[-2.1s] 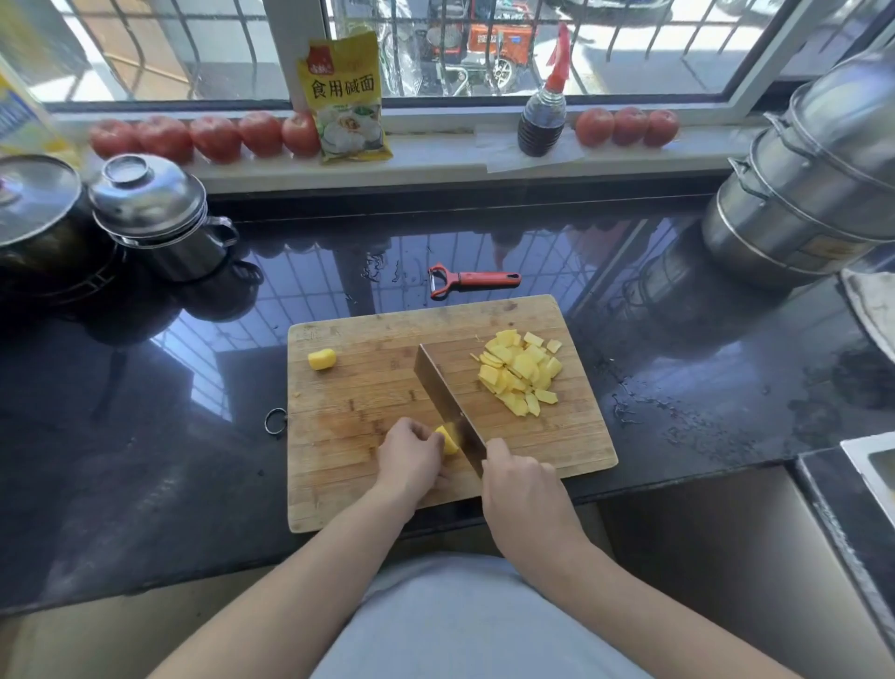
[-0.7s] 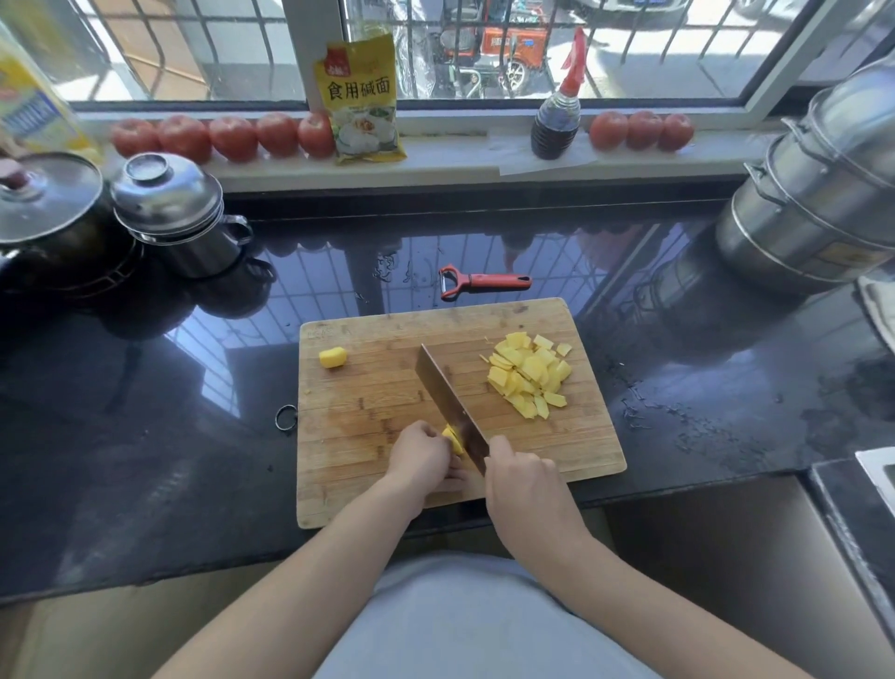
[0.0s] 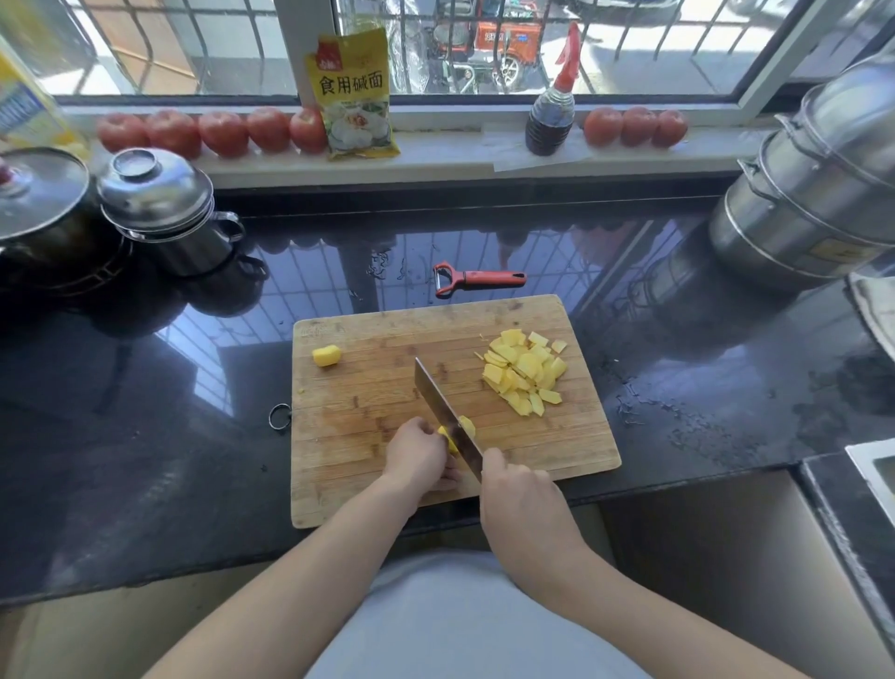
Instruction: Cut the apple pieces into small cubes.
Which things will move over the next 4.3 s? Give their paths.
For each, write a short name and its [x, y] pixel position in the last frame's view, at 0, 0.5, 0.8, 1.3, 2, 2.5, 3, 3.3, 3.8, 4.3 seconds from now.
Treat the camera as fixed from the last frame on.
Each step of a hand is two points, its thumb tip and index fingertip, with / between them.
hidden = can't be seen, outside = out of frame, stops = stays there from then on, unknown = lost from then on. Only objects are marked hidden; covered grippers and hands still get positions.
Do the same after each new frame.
steel cleaver with wooden handle: [447, 414] [438, 384] [447, 406] [442, 414] [443, 400] [443, 410] [431, 379] [446, 398] [437, 412] [452, 383]
right hand: [497, 474]/[486, 476] [473, 435]/[472, 439] [482, 461]/[482, 469] [493, 477]/[477, 475] [479, 449]/[482, 455] [490, 471]/[478, 464] [464, 426]/[467, 430] [483, 448]/[484, 455] [491, 471]/[476, 466] [490, 413]/[496, 418]

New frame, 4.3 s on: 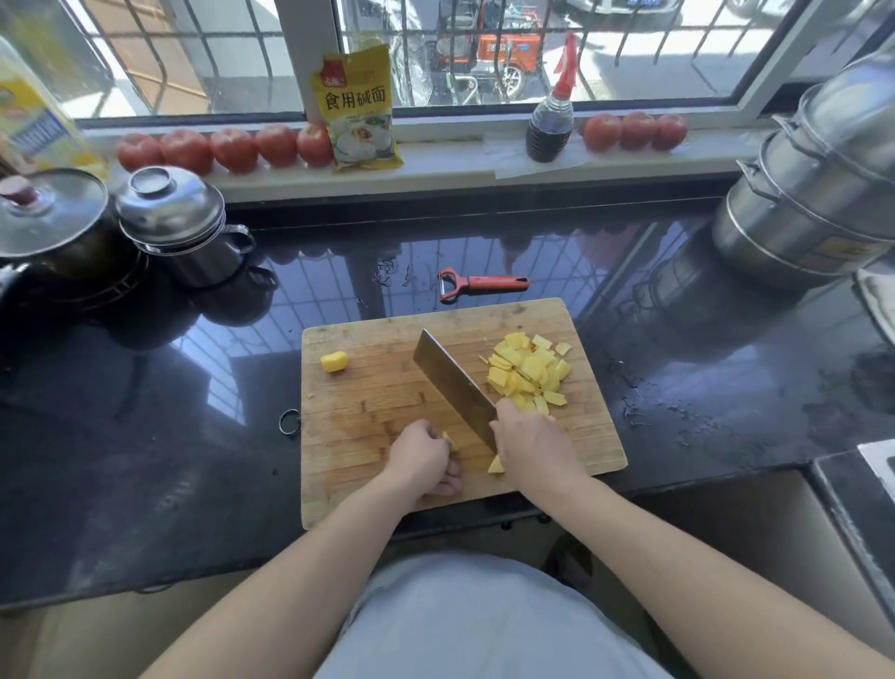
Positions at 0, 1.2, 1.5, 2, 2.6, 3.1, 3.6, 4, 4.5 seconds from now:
steel cleaver with wooden handle: [456, 386] [455, 419] [448, 388] [456, 415] [445, 392] [484, 394] [450, 426] [507, 434] [469, 479]
left hand: [442, 438]/[442, 441] [448, 446]/[456, 454] [445, 447]/[453, 456] [450, 445]/[458, 456] [455, 443]/[459, 455] [379, 397]/[392, 398] [480, 441]/[502, 422] [488, 412]/[509, 408] [355, 382]/[383, 369]
right hand: [493, 415]/[499, 420] [501, 476]/[489, 477] [479, 436]/[477, 435] [486, 464]/[484, 471] [478, 446]/[473, 442] [561, 418]/[552, 414] [552, 434]/[535, 435] [556, 440]/[543, 450] [532, 495]/[534, 499]

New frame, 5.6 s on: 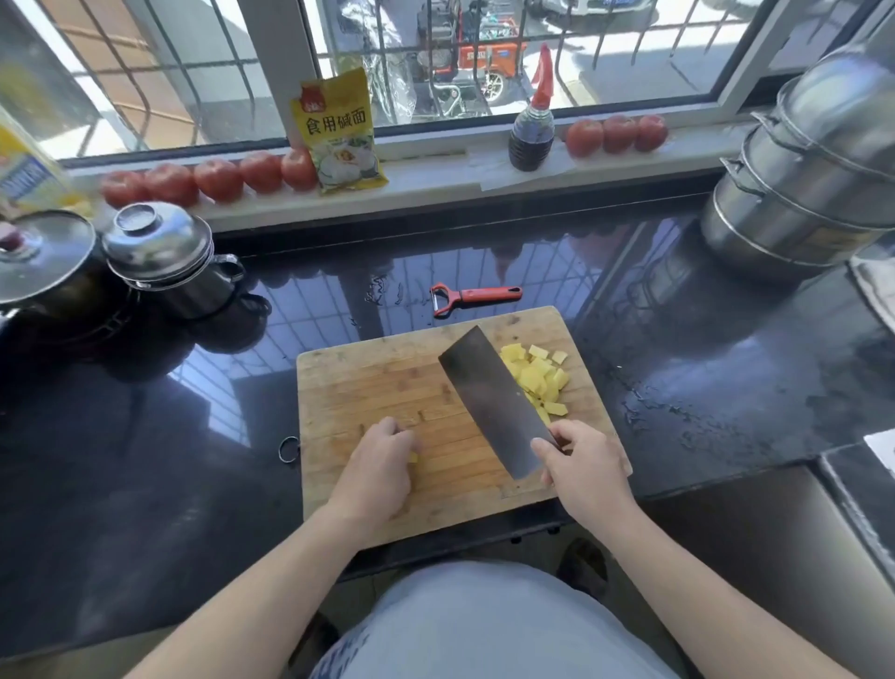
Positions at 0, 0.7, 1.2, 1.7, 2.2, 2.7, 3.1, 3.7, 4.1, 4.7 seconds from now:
steel cleaver with wooden handle: [496, 399] [490, 417] [453, 434] [437, 443] [444, 454] [437, 439] [433, 453] [431, 430] [427, 452] [419, 421]
peeled yellow chunk: [411, 456] [399, 471] [432, 466] [441, 466] [441, 469] [436, 463] stops
left hand: [400, 463]/[414, 453] [392, 479]/[414, 460] [418, 496]/[424, 480] [421, 497]/[438, 473] [421, 499]/[437, 477] stops
right hand: [541, 439]/[543, 456] [533, 454]/[538, 474] [503, 469]/[513, 486] [486, 487]/[489, 498] [501, 501]/[496, 501] [483, 495]/[486, 503] [505, 518]/[491, 511] [474, 474]/[476, 484] [494, 510]/[486, 514] [464, 463]/[462, 472]

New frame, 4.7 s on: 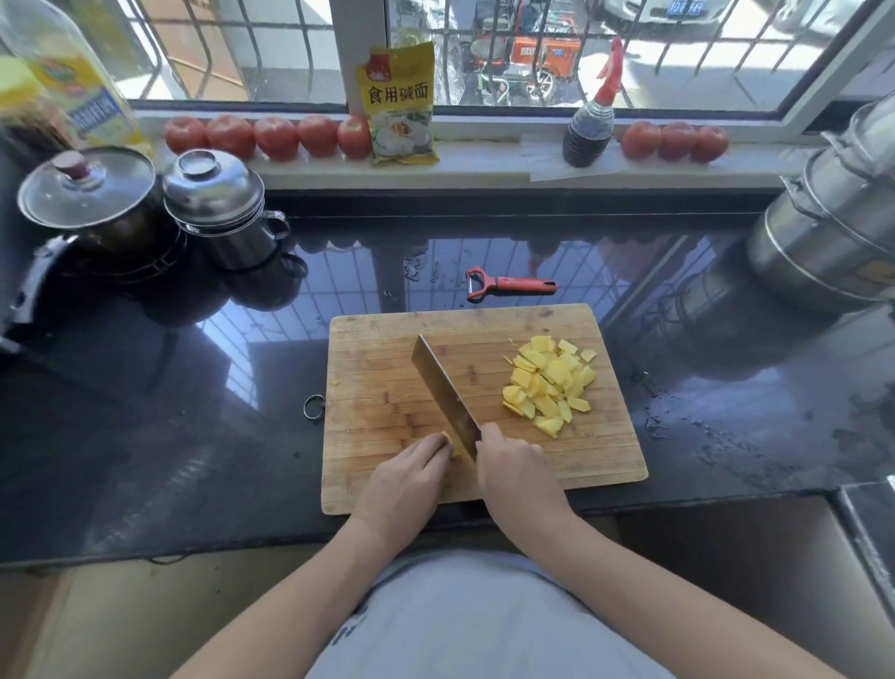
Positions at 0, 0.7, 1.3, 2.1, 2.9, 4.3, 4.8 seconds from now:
steel cleaver with wooden handle: [446, 395] [448, 422] [450, 415] [432, 395] [458, 446] [459, 412] [478, 402]
peeled yellow chunk: [450, 442] [451, 446] [448, 446] [447, 443] hidden [439, 446] [451, 461]
left hand: [433, 478]/[449, 454] [434, 477]/[452, 452] [437, 473]/[450, 449] [430, 482]/[448, 454] [389, 475]/[396, 468] [437, 442]/[427, 451] [448, 461]/[450, 475]
right hand: [485, 441]/[483, 449] [506, 491]/[489, 476] [487, 472]/[488, 482] [473, 446]/[464, 443] [498, 479]/[507, 487] [497, 442]/[500, 448] [515, 441]/[520, 453]

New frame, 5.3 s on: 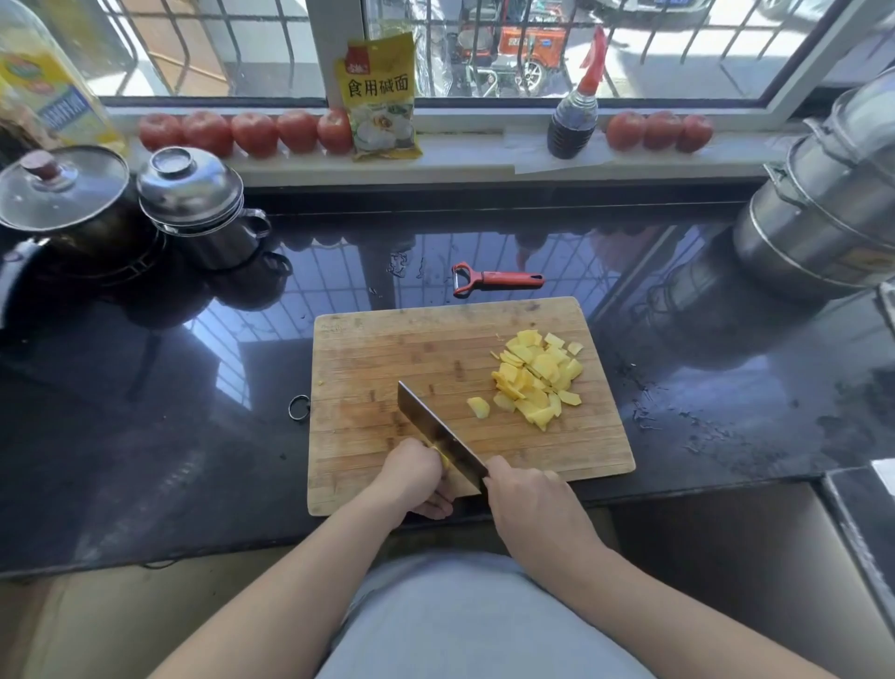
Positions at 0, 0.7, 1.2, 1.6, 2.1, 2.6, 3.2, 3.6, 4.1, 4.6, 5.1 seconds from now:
steel cleaver with wooden handle: [442, 435] [435, 427] [422, 398] [437, 431] [438, 434] [454, 398] [500, 427] [504, 434] [511, 443] [440, 448] [500, 396]
left hand: [432, 466]/[443, 481] [430, 466]/[446, 479] [432, 466]/[447, 486] [429, 468]/[444, 487] [431, 465]/[449, 488] [442, 466]/[446, 492] [473, 418]/[504, 415] [481, 384]/[509, 367] [438, 391]/[480, 371] [321, 448]/[346, 428] [356, 454]/[375, 432]
right hand: [493, 483]/[496, 494] [487, 486]/[487, 491] [464, 437]/[465, 444] [490, 489]/[489, 492] [491, 487]/[487, 490] [489, 426]/[494, 425] [562, 430]/[549, 432] [581, 443]/[558, 454] [608, 468]/[588, 472] [493, 485]/[486, 496] [536, 435]/[535, 448]

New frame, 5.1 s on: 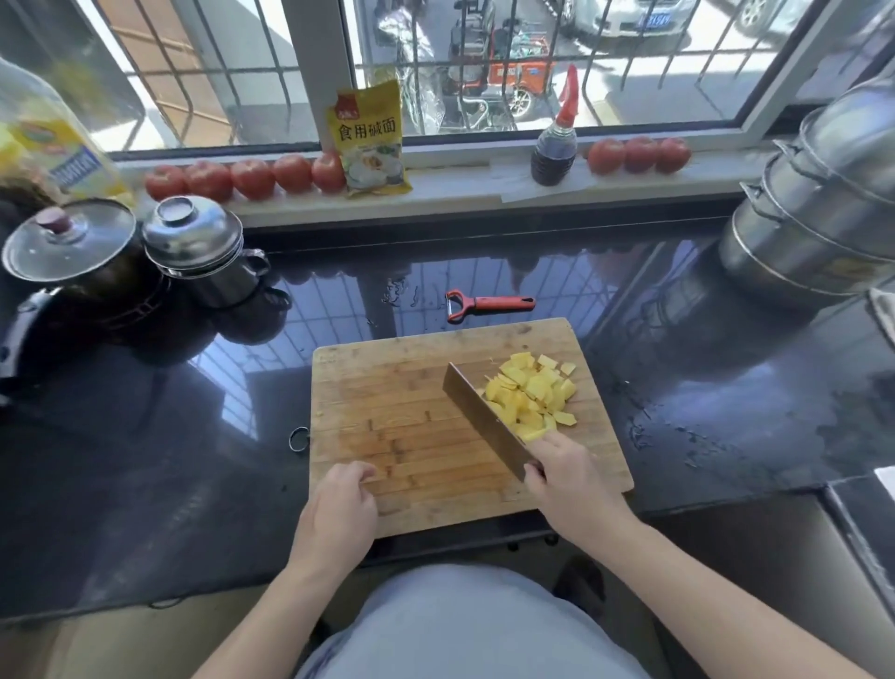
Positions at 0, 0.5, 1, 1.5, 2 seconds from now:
steel cleaver with wooden handle: [491, 421] [574, 351] [571, 348] [436, 400] [406, 399]
left hand: [353, 486]/[372, 463] [355, 487]/[373, 479] [357, 492]/[371, 501] [339, 482]/[362, 474] [336, 468]/[346, 442]
right hand: [528, 459]/[527, 472] [620, 388]/[614, 401] [615, 390]/[608, 404] [467, 450]/[462, 457] [430, 455]/[427, 426]

